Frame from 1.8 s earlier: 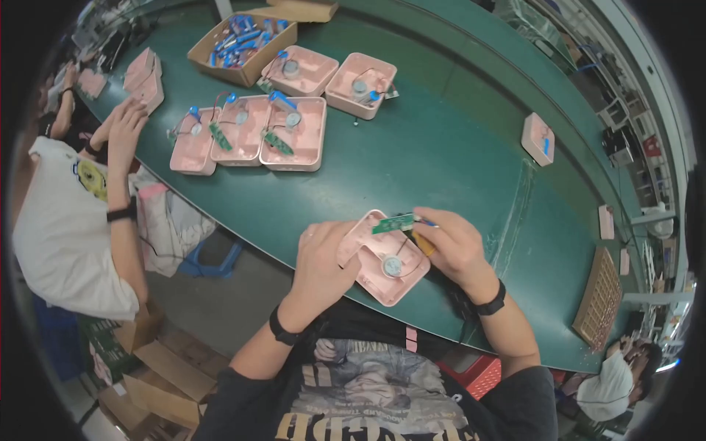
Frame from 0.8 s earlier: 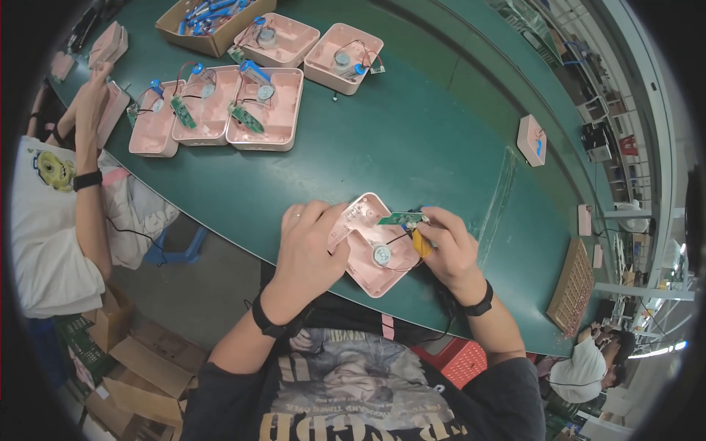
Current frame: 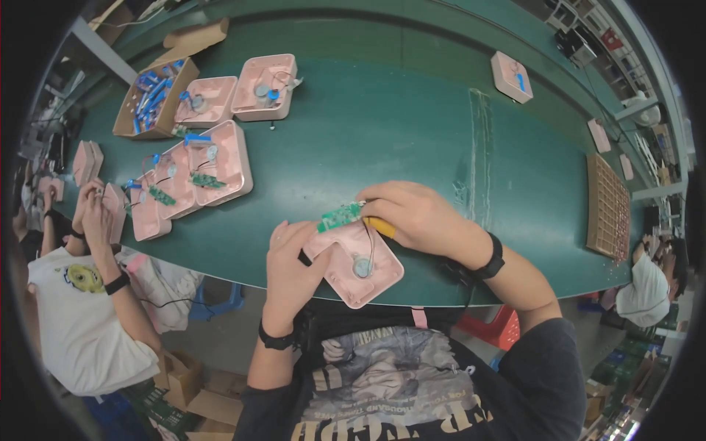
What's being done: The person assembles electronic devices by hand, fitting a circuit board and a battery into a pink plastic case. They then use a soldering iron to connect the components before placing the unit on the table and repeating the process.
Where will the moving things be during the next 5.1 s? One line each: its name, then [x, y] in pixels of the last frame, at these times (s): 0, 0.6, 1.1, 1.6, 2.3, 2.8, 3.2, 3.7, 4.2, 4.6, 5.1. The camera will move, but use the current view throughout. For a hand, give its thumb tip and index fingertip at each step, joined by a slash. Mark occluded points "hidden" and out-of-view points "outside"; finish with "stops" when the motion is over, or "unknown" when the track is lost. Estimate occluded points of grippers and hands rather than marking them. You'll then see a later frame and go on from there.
pink plastic case: [355, 260] [347, 265] [336, 248] [336, 244] [322, 270] [276, 281] [336, 267] [335, 321] [328, 265] [330, 250] [333, 245]
green circuit board: [340, 217] [337, 234] [324, 224] [317, 216] hidden hidden [302, 235] [360, 268] [328, 223] [315, 217] [323, 209]
blue cylindrical battery: [391, 190] [389, 188] [375, 196] [345, 186] [300, 209] [273, 224] [291, 214] [340, 205] [389, 197] [345, 215] [343, 215]
left hand: [325, 248]/[315, 226] [336, 248]/[328, 231] [318, 242]/[316, 235] [309, 241]/[307, 232] [288, 253]/[289, 242] [257, 257]/[252, 242] [295, 256]/[293, 242] [335, 279]/[342, 267] [323, 242]/[320, 238] [315, 229]/[318, 218] [324, 235]/[337, 216]
right hand: [369, 228]/[368, 218] [366, 236]/[360, 227] [392, 195]/[379, 177] [374, 259]/[358, 246] [354, 285]/[342, 287] [335, 310]/[309, 295] [380, 289]/[367, 278] [370, 267]/[346, 247] [389, 204]/[376, 191] [360, 225]/[344, 197] [362, 225]/[343, 197]

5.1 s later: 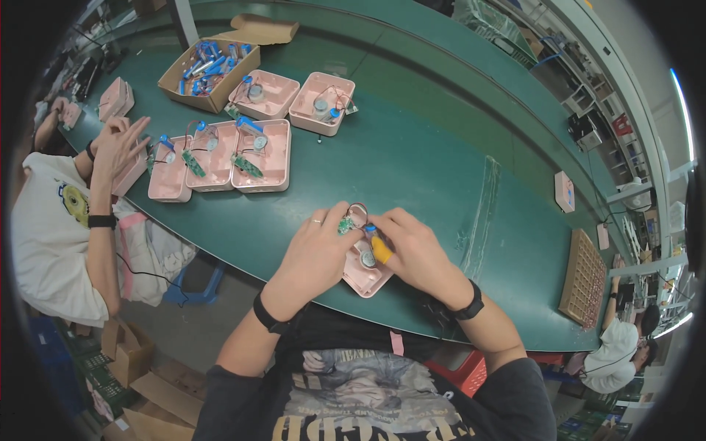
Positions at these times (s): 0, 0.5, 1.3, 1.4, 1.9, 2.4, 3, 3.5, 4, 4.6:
pink plastic case: [363, 252] [363, 249] [360, 249] [359, 248] [363, 250] [450, 164] [495, 128] stops
pink plastic case: [260, 155] [260, 155] [260, 155] [260, 155] [260, 155] [336, 166] [361, 234] [342, 255] [342, 258] [338, 253]
green circuit board: [247, 166] [247, 166] [247, 166] [247, 166] [247, 166] [291, 197] [340, 230] [339, 230] [343, 230] [351, 227]
blue cylindrical battery: [372, 232] [371, 235] [369, 239] [363, 229] [375, 243] [461, 168] [503, 133] stops
blue cylindrical battery: [250, 125] [250, 125] [250, 125] [250, 125] [250, 125] [320, 137] [376, 201] [394, 234] [388, 227] [380, 218]
left hand: [339, 248]/[355, 234] [336, 245]/[354, 234] [338, 245]/[353, 234] [336, 246]/[351, 234] [326, 231]/[335, 214] [342, 205]/[337, 193] [315, 263]/[324, 252] [327, 233]/[320, 229] [332, 225]/[330, 225] [322, 256]/[311, 231]
right hand: [378, 247]/[368, 218] [376, 246]/[365, 217] [380, 247]/[368, 222] [381, 256]/[368, 231] [389, 294]/[378, 279] [445, 204]/[435, 186] [438, 162]/[439, 144] [385, 224]/[376, 207] [368, 235]/[356, 216] [376, 234]/[371, 225]

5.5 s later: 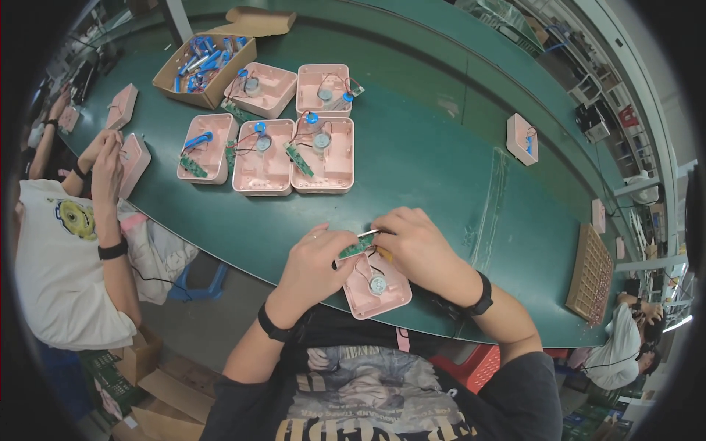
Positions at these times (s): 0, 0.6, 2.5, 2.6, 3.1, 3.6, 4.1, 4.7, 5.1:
pink plastic case: [373, 277] [374, 277] [370, 260] [371, 259] [380, 267] [438, 215] [478, 120] [506, 132] [506, 132]
pink plastic case: [323, 154] [323, 154] [323, 154] [323, 154] [323, 154] [326, 154] [348, 237] [351, 241] [346, 246]
green circuit board: [355, 248] [360, 243] [355, 235] [355, 233] [357, 235] [428, 183] hidden hidden hidden
green circuit board: [299, 160] [299, 160] [299, 160] [299, 160] [299, 160] [302, 161] [331, 215] [348, 213] [350, 219]
blue cylindrical battery: hidden hidden [384, 242] [385, 241] [399, 256] [454, 222] [489, 127] [516, 138] [516, 138]
blue cylindrical battery: [311, 119] [311, 119] [311, 119] [311, 119] [311, 119] [313, 118] [378, 209] [385, 238] [402, 203]
left hand: [354, 257]/[353, 239] [352, 257]/[354, 251] [346, 253]/[346, 248] [345, 253]/[346, 248] [346, 252]/[345, 246] [331, 218]/[319, 189] [323, 258]/[312, 235] [337, 230]/[331, 211] [331, 219]/[329, 218]
right hand: [384, 253]/[377, 243] [382, 250]/[377, 242] [381, 252]/[381, 234] [380, 251]/[381, 232] [394, 272]/[397, 257] [440, 252]/[442, 241] [473, 139]/[478, 135] [384, 248]/[377, 226] [407, 217]/[399, 196]

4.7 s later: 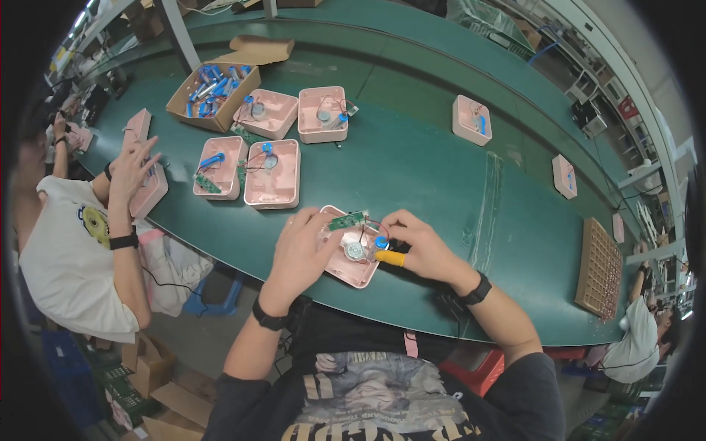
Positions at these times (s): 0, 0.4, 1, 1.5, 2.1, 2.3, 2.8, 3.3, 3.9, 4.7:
pink plastic case: [351, 248] [347, 254] [350, 254] [361, 270] [359, 284] [356, 282] [357, 283] [355, 281] [354, 279] [353, 271]
green circuit board: [346, 222] [349, 228] [353, 235] [364, 219] [340, 255] [337, 254] [337, 251] [338, 250] [336, 248] [334, 245]
blue cylindrical battery: [381, 243] [397, 212] hidden hidden [401, 218] [401, 218] [401, 218] [401, 218] [401, 218] [383, 227]
left hand: [337, 238]/[331, 221] [332, 229]/[331, 229] [338, 236]/[338, 230] [336, 262]/[336, 228] [342, 266]/[340, 239] [339, 267]/[335, 243] [336, 268]/[333, 262] [333, 267]/[329, 261] stops
right hand: [381, 253]/[375, 233] [405, 226]/[395, 206] [377, 248]/[368, 233] [387, 240]/[382, 230] [367, 262]/[360, 252] [365, 260]/[360, 250] [363, 259]/[362, 251] [361, 257]/[357, 249] [361, 255]/[357, 246] [397, 235]/[388, 220]

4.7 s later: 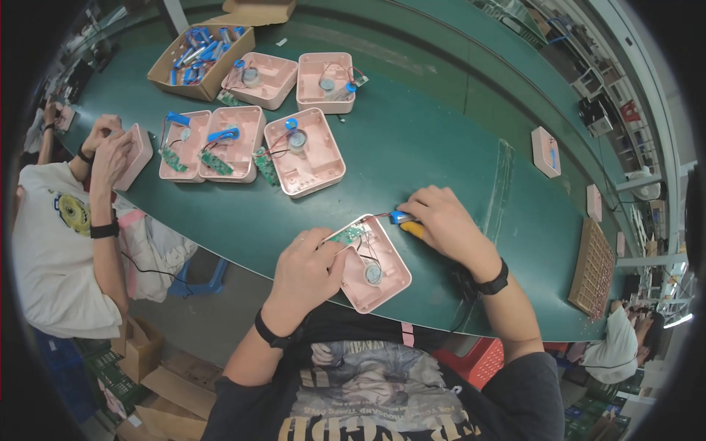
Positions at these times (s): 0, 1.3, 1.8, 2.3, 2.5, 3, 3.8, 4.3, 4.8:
pink plastic case: [367, 263] [364, 258] [362, 258] [364, 258] [359, 256] [359, 252] [382, 273] [373, 261] [365, 266]
green circuit board: [347, 235] [346, 230] [345, 230] [343, 231] [335, 233] [336, 225] [366, 238] [353, 229] [347, 228]
blue cylindrical battery: [402, 217] [391, 248] [371, 238] [376, 248] [375, 245] [377, 243] [408, 271] [396, 256] [386, 262]
left hand: [342, 253]/[340, 249] [339, 248]/[335, 246] [338, 248]/[334, 247] [339, 252]/[333, 245] [325, 256]/[321, 242] [330, 246]/[330, 236] [352, 254]/[351, 245] [344, 248]/[344, 239] [331, 251]/[338, 237]
right hand: [414, 224]/[405, 207] [389, 260]/[391, 238] [379, 250]/[376, 231] [395, 260]/[389, 242] [405, 293]/[397, 275] [418, 256]/[410, 237] [394, 281]/[377, 263] [398, 281]/[397, 270] [393, 270]/[371, 257]

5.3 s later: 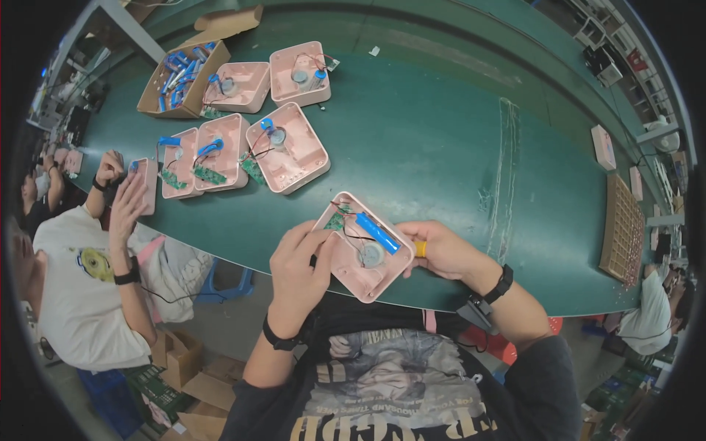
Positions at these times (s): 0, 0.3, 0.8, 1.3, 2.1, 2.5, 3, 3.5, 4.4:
green circuit board: [336, 219] [338, 219] [340, 223] [341, 220] [343, 215] [349, 215] [355, 224] [358, 217] [347, 208]
blue cylindrical battery: [377, 233] [375, 238] [373, 251] [374, 248] [383, 244] [386, 246] [391, 250] [389, 251] [384, 242]
left hand: [329, 241]/[330, 230] [327, 244]/[334, 229] [339, 251]/[341, 239] [345, 250]/[342, 240] [356, 242]/[351, 231] [359, 242]/[358, 231] [373, 270]/[369, 249] [381, 271]/[363, 259] [366, 264]/[363, 243]
right hand: [397, 251]/[377, 237] [391, 256]/[374, 237] [392, 256]/[371, 241] [393, 255]/[373, 240] [394, 255]/[382, 248] [398, 252]/[389, 248] [396, 250]/[386, 243] [397, 250]/[384, 244] [396, 255]/[377, 249]

